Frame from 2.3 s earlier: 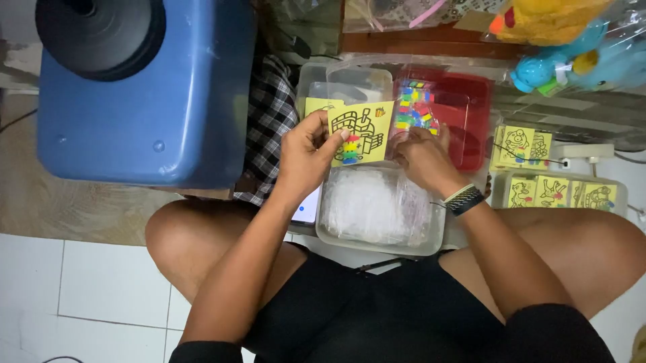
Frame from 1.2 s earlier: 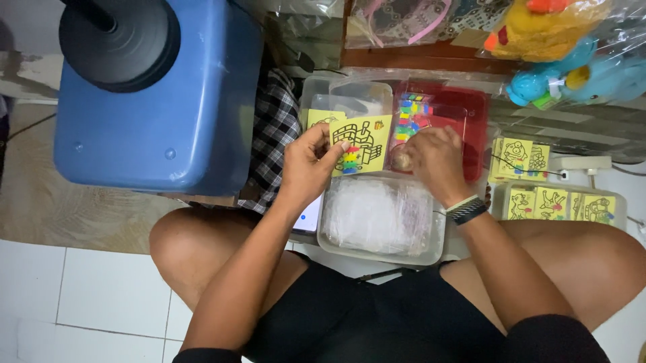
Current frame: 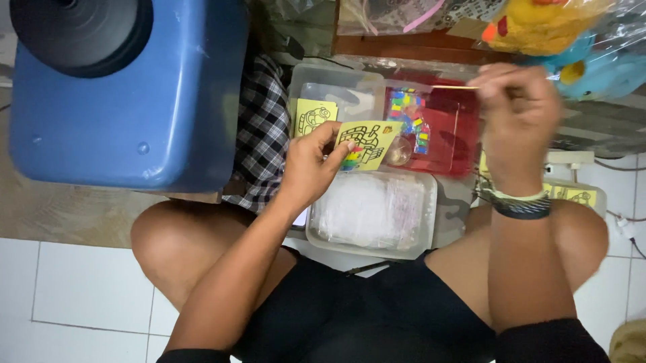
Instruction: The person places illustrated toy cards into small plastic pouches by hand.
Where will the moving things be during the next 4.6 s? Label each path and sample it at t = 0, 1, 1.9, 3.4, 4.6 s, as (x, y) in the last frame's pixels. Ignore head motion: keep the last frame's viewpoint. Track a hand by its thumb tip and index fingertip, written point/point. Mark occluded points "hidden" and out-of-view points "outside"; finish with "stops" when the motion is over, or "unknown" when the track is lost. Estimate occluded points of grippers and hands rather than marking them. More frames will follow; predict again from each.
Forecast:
yellow picture card in pouch with colour strip: (366, 145) (381, 166) (386, 160) (354, 144) (364, 143)
left hand: (349, 146)/(349, 135) (367, 165)/(372, 154) (366, 147)/(344, 99) (345, 131)/(352, 112) (352, 141)/(345, 136)
right hand: (481, 86)/(496, 86) (383, 141)/(389, 137) (401, 130)/(398, 131) (386, 132)/(405, 78) (392, 127)/(397, 125)

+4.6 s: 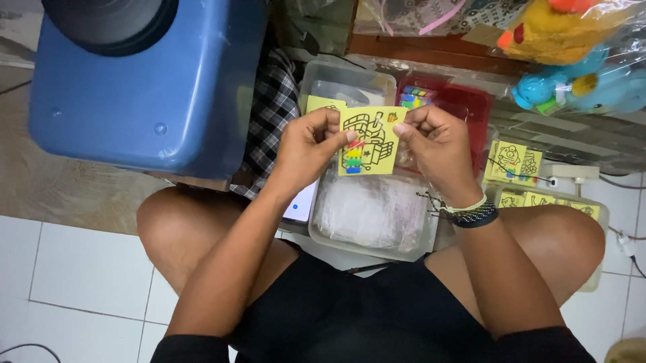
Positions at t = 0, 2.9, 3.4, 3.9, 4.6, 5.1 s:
small clear plastic pouch: hidden hidden (367, 150) (364, 163) (357, 155) (353, 149)
left hand: (358, 138)/(351, 132) (352, 199)/(358, 202) (340, 149)/(345, 146) (356, 173)/(360, 146) (344, 151)/(345, 139) (347, 148)/(345, 135)
right hand: (397, 126)/(403, 125) outside (398, 152)/(398, 143) (367, 140)/(367, 133) (369, 144)/(375, 123) (362, 162)/(367, 145)

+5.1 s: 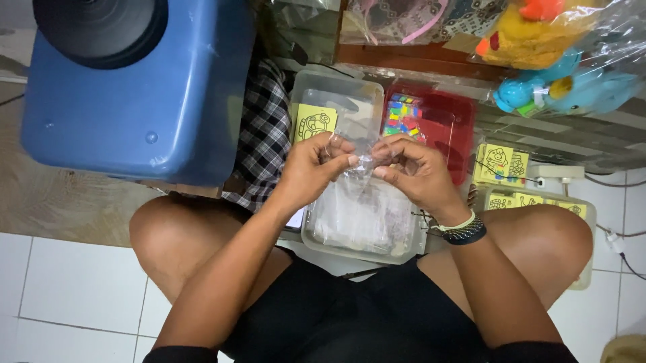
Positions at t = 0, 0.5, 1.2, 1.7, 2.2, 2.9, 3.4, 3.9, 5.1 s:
small clear plastic pouch: (360, 163) (369, 169) (392, 154) (376, 141) (338, 81) (330, 75) (351, 120) (360, 150) (366, 142)
yellow card with car drawing: (315, 126) (315, 126) (315, 126) (315, 126) hidden hidden (403, 108) (426, 96) (371, 153)
left hand: (354, 162)/(351, 149) (355, 170)/(357, 155) (365, 172)/(370, 161) (355, 156)/(356, 146) (325, 116)/(323, 105) (322, 117)/(322, 105) (347, 153)/(352, 139) (357, 164)/(358, 150) (353, 148)/(368, 150)
right hand: (370, 176)/(374, 160) (383, 154)/(383, 155) (413, 143)/(407, 156) (405, 140)/(403, 132) (338, 134)/(339, 131) (360, 104)/(344, 110) (435, 104)/(439, 98) (453, 92)/(459, 84) (394, 146)/(402, 144)

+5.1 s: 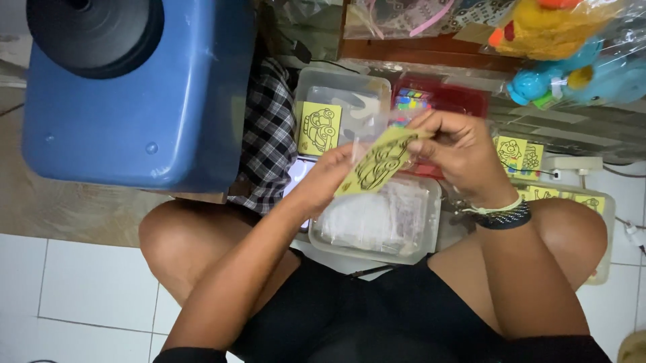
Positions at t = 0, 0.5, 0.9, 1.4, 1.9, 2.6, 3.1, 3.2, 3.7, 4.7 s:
small clear plastic pouch: (376, 146) (377, 161) (377, 164) (389, 155) (386, 158) (378, 162) (375, 161) (375, 160) (374, 156) (371, 157)
yellow card with car drawing: (382, 159) (391, 136) (410, 117) (433, 91) (409, 110) (390, 132) (391, 128) (389, 131) (386, 136) (373, 155)
left hand: (362, 153)/(377, 153) (369, 173)/(372, 145) (364, 168)/(371, 144) (367, 175)/(382, 145) (367, 169)/(374, 150) (367, 168)/(369, 148) (364, 163)/(364, 151) (363, 164)/(363, 153) (365, 165)/(363, 153) (367, 171)/(366, 164)
right hand: (404, 150)/(412, 148) (413, 123)/(421, 121) (443, 110)/(451, 107) (467, 99)/(474, 97) (444, 103)/(448, 103) (417, 120)/(417, 112) (420, 116)/(424, 97) (414, 119)/(417, 103) (415, 120)/(415, 107) (395, 135)/(394, 125)

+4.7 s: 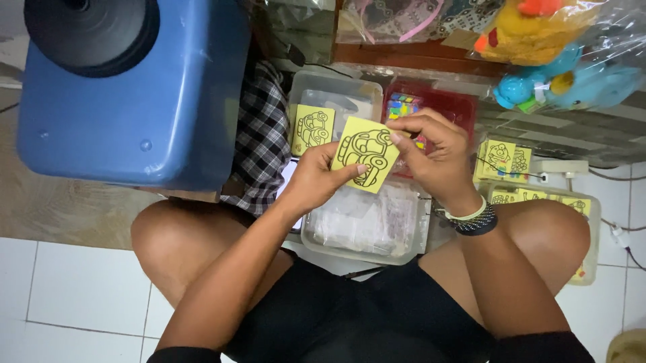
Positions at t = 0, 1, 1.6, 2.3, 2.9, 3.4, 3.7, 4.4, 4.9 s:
small clear plastic pouch: (364, 156) (350, 175) (358, 162) (365, 157) (363, 152) (347, 141) stops
yellow card with car drawing: (366, 154) (348, 181) (356, 170) (362, 166) (360, 161) (345, 149) stops
left hand: (361, 171)/(359, 163) (356, 162)/(358, 150) (361, 167)/(363, 148) (361, 169)/(360, 162) (358, 163)/(357, 154) (347, 149)/(341, 147) stops
right hand: (388, 135)/(387, 125) (366, 172)/(363, 159) (378, 152)/(375, 147) (385, 150)/(382, 146) (403, 131)/(405, 134) (416, 137)/(425, 132) (410, 149)/(419, 140) (413, 150)/(422, 138) (421, 154)/(424, 140)

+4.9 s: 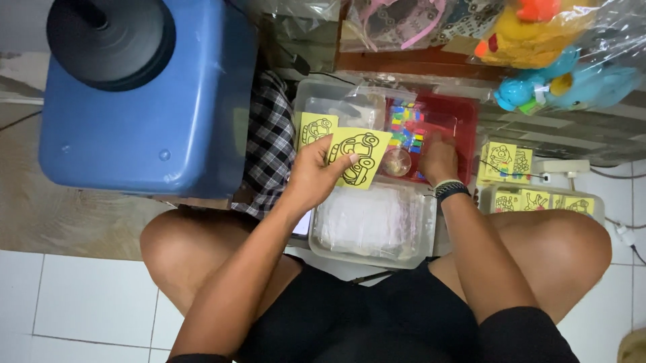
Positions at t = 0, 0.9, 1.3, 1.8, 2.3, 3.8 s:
small clear plastic pouch: (359, 150) (362, 153) (367, 155) (365, 154) (375, 160) (377, 161)
yellow card with car drawing: (357, 157) (361, 161) (365, 162) (363, 162) (372, 163) (375, 163)
strip of multicoloured packets: hidden hidden hidden (432, 121) (426, 140) (428, 121)
left hand: (357, 159)/(355, 154) (360, 161)/(358, 156) (364, 165)/(362, 158) (362, 163)/(360, 155) (366, 166)/(364, 160) (365, 168)/(369, 160)
right hand: (429, 158)/(431, 144) (429, 164)/(426, 155) (418, 172)/(421, 159) (455, 126)/(447, 121) (443, 136)/(452, 130) (439, 112)/(440, 109)

